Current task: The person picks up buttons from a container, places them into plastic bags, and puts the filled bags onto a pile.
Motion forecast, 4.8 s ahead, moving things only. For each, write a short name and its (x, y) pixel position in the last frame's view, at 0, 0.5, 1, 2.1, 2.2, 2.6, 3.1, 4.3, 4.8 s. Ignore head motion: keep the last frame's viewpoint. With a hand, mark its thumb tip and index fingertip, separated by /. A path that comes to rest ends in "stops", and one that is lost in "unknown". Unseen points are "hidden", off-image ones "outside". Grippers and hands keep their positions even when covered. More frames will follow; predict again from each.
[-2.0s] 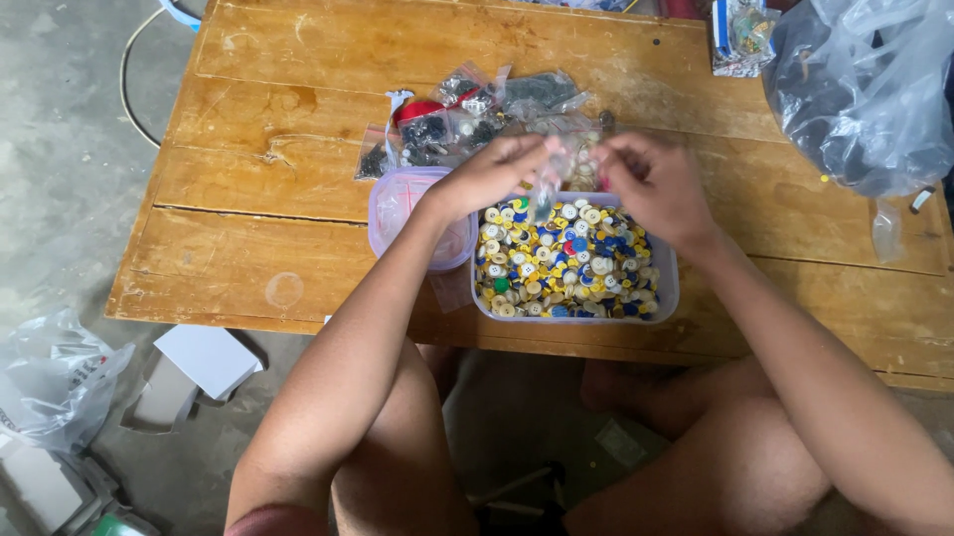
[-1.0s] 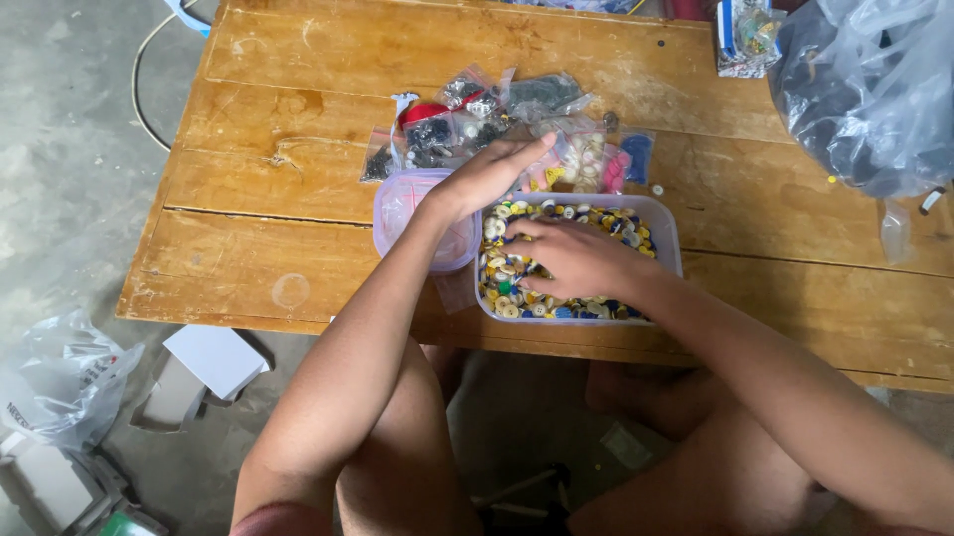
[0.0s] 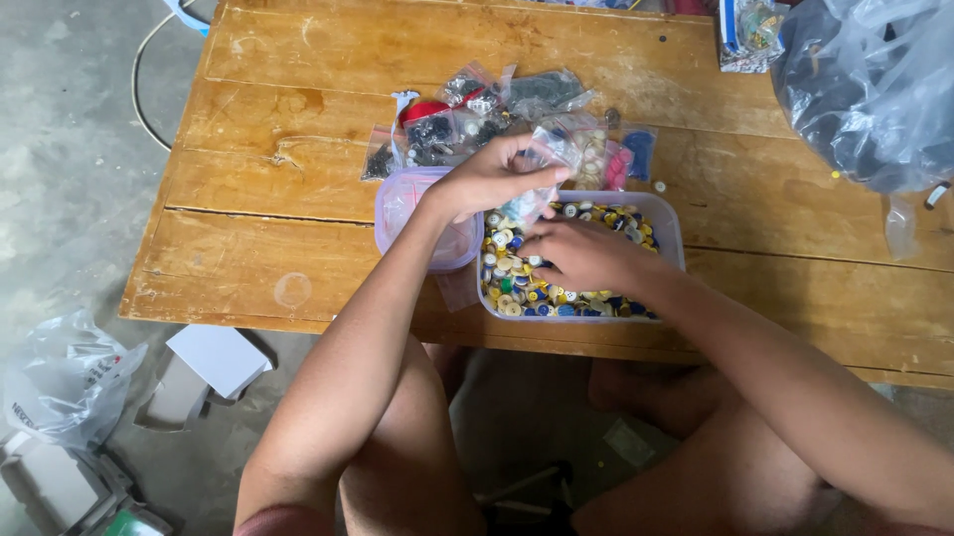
small clear zip bag with green buttons: (540, 179) (537, 159) (532, 154) (525, 163) (524, 162) (521, 163) (559, 167) (521, 155) (526, 160)
small dark green button: hidden hidden hidden hidden hidden (528, 246) (593, 151) hidden hidden
left hand: (563, 176)/(559, 168) (564, 160)/(565, 153) (562, 136)/(560, 127) (525, 109)/(556, 129) (528, 108)/(558, 129) (522, 105)/(533, 108) (567, 156)/(568, 168) (525, 100)/(544, 176) (538, 104)/(548, 175)
right hand: (537, 271)/(524, 258) (539, 257)/(525, 238) (525, 268)/(521, 268) (516, 253)/(515, 246) (517, 253)/(516, 247) (525, 248)/(526, 251) (601, 160)/(593, 152) (522, 245)/(523, 248) (509, 238)/(502, 234)

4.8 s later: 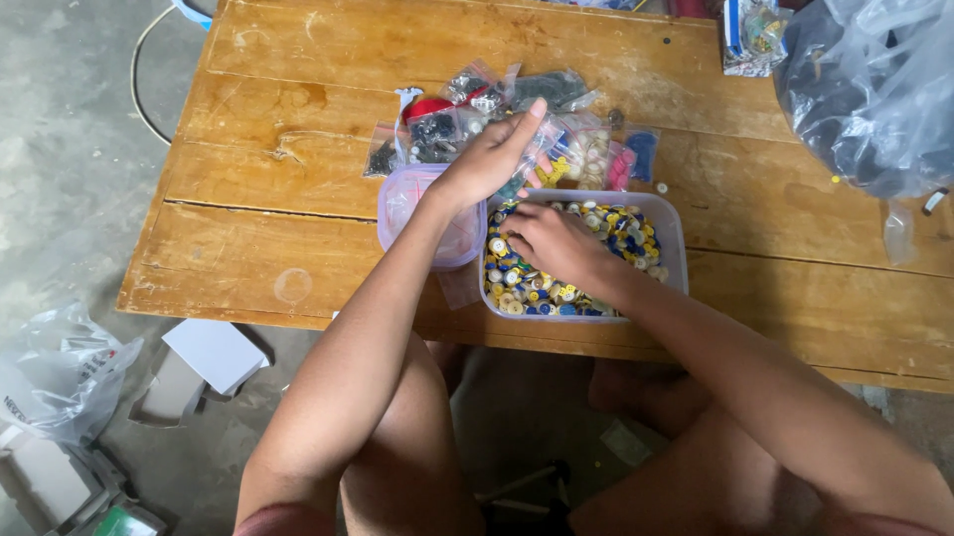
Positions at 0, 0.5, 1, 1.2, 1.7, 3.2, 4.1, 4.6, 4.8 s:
small clear zip bag with green buttons: (528, 158) (524, 159) (526, 163) (548, 174) (544, 180) (532, 190) (547, 193) (518, 161) (517, 167)
small yellow button: hidden hidden (562, 193) (596, 162) (605, 145) hidden hidden hidden hidden
left hand: (541, 102)/(549, 173) (536, 107)/(546, 139) (548, 124)/(551, 159) (572, 155)/(566, 178) (574, 161)/(573, 163) (567, 185)/(556, 161) (589, 199)/(589, 173) (521, 96)/(533, 124) (526, 115)/(530, 131)
right hand: (509, 236)/(502, 233) (510, 237)/(506, 230) (558, 204)/(554, 196) (590, 176)/(589, 168) (596, 160)/(590, 159) (577, 192)/(575, 175) (588, 174)/(590, 161) (583, 245)/(609, 209) (557, 250)/(588, 242)

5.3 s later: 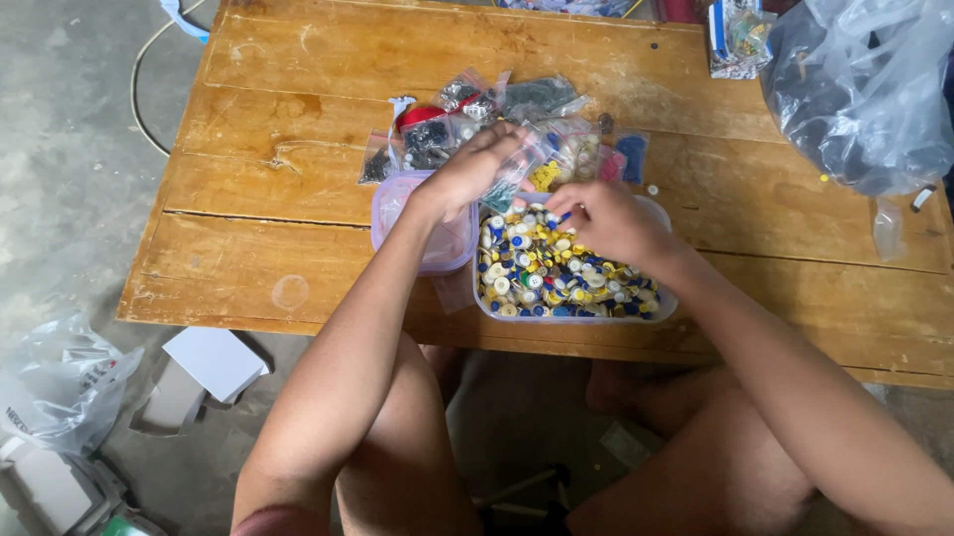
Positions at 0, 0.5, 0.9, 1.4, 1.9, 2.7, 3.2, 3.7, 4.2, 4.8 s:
small clear zip bag with green buttons: (516, 171) (513, 160) (505, 164) (506, 165) (517, 161) (514, 155) (519, 157) (521, 165) (543, 191) (544, 174)
left hand: (513, 131)/(525, 137) (519, 126)/(533, 129) (504, 128)/(517, 126) (536, 172)/(526, 150) (540, 160)/(531, 142) (536, 165)/(524, 128) (543, 173)/(528, 132) (540, 193)/(537, 153) (550, 225)/(545, 198) (551, 209)/(559, 186)
right hand: (576, 219)/(553, 212) (533, 295)/(505, 244) (543, 289)/(519, 245) (590, 252)/(587, 245) (593, 228)/(593, 229) (577, 256)/(570, 252) (564, 270)/(559, 260) (566, 257)/(562, 254) (567, 233)/(554, 230) (576, 214)/(561, 204)

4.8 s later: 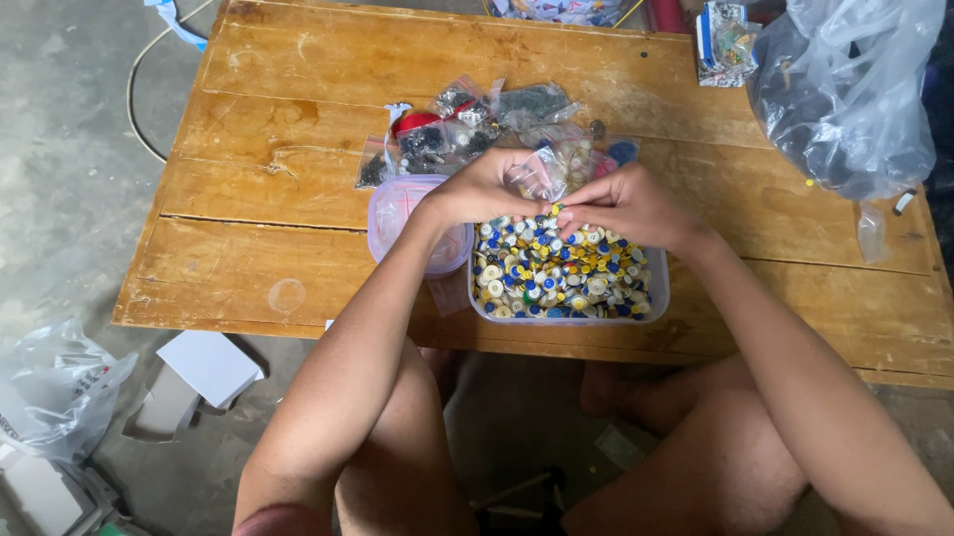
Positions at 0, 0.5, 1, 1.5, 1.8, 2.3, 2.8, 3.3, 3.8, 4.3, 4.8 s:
small clear zip bag with green buttons: (538, 177) (538, 171) (530, 178) (542, 181) (543, 176) (543, 173) (527, 171) (522, 183) (520, 196) (544, 199) (520, 198)
left hand: (545, 211)/(553, 189) (555, 208)/(555, 186) (559, 203)/(558, 192) (576, 196)/(565, 189) (579, 193)/(565, 188) (565, 192)/(553, 192) (549, 186)/(549, 190) (527, 149)/(537, 166) (546, 182)/(546, 170) (564, 221)/(568, 187) (554, 194)/(549, 160)
right hand: (570, 217)/(555, 207) (570, 209)/(554, 200) (590, 178)/(579, 172) (585, 183)/(574, 169) (582, 181)/(566, 162) (597, 174)/(579, 156) (571, 240)/(569, 238) (564, 249)/(562, 243) (572, 224)/(575, 212) (585, 202)/(573, 188) (581, 250)/(577, 248)

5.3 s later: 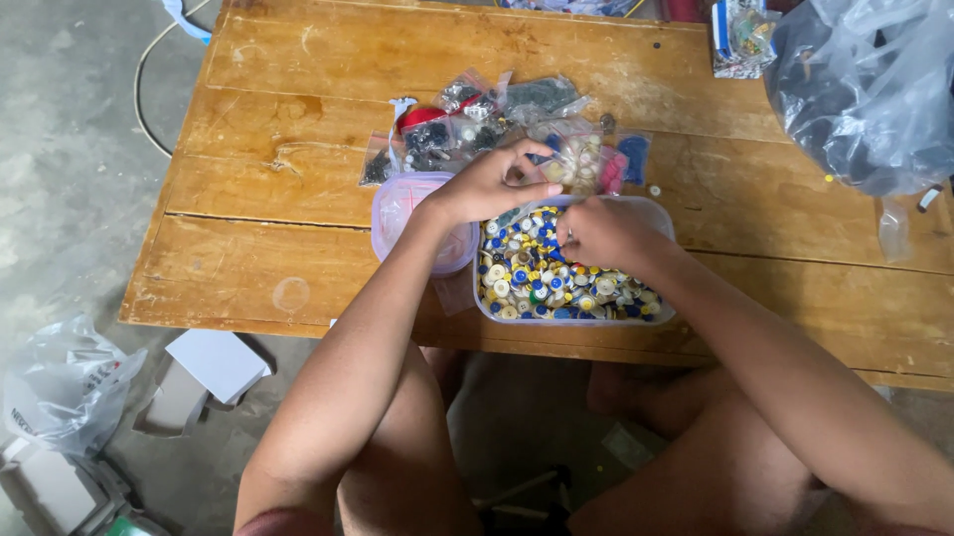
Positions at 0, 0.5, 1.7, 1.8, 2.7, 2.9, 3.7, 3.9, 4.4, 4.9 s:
small clear zip bag with green buttons: (520, 194) (521, 193) (538, 199) (543, 202) (532, 159) (534, 159) (537, 168) (538, 171) (534, 178) (527, 179)
left hand: (559, 191)/(552, 155) (561, 191)/(553, 153) (561, 213)/(558, 183) (564, 224)/(564, 190) (531, 124)/(545, 151) (537, 136)/(542, 159) (549, 151)/(547, 175) (559, 149)/(555, 178) (553, 160)/(559, 176) (548, 160)/(548, 183)
right hand: (564, 255)/(565, 251) (577, 254)/(576, 247) (593, 215)/(583, 212) (599, 204)/(589, 200) (544, 255)/(538, 265) (566, 239)/(567, 245) (580, 273)/(581, 262) (573, 275)/(574, 263) (532, 270)/(521, 264) (557, 264)/(552, 259)

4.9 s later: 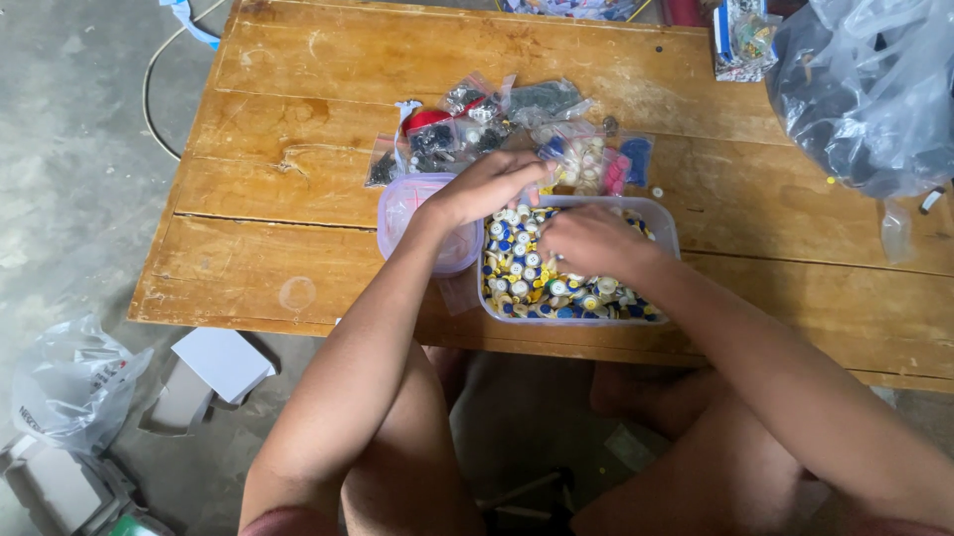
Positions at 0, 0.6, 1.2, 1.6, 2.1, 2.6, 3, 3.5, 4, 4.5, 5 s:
small clear zip bag with green buttons: (531, 183) (532, 187) (527, 186) (529, 185) (532, 189) (531, 189) (532, 188) (531, 190) (531, 190) (531, 194) (546, 217)
left hand: (552, 164)/(552, 187) (553, 162)/(553, 187) (552, 170)/(547, 188) (553, 168)/(550, 186) (560, 173)/(554, 187) (557, 174)/(553, 187) (559, 174)/(552, 188) (560, 177)/(552, 190) (560, 175)/(551, 190) (558, 181)/(551, 191) (564, 208)/(565, 191)
right hand: (560, 268)/(556, 262) (538, 277)/(525, 281) (560, 286)/(551, 275) (572, 238)/(575, 250) (558, 262)/(555, 262) (562, 278)/(552, 275) (571, 262)/(560, 260) (555, 271)/(549, 267) (549, 285)/(542, 271) (554, 267)/(554, 267) (583, 230)/(581, 232)

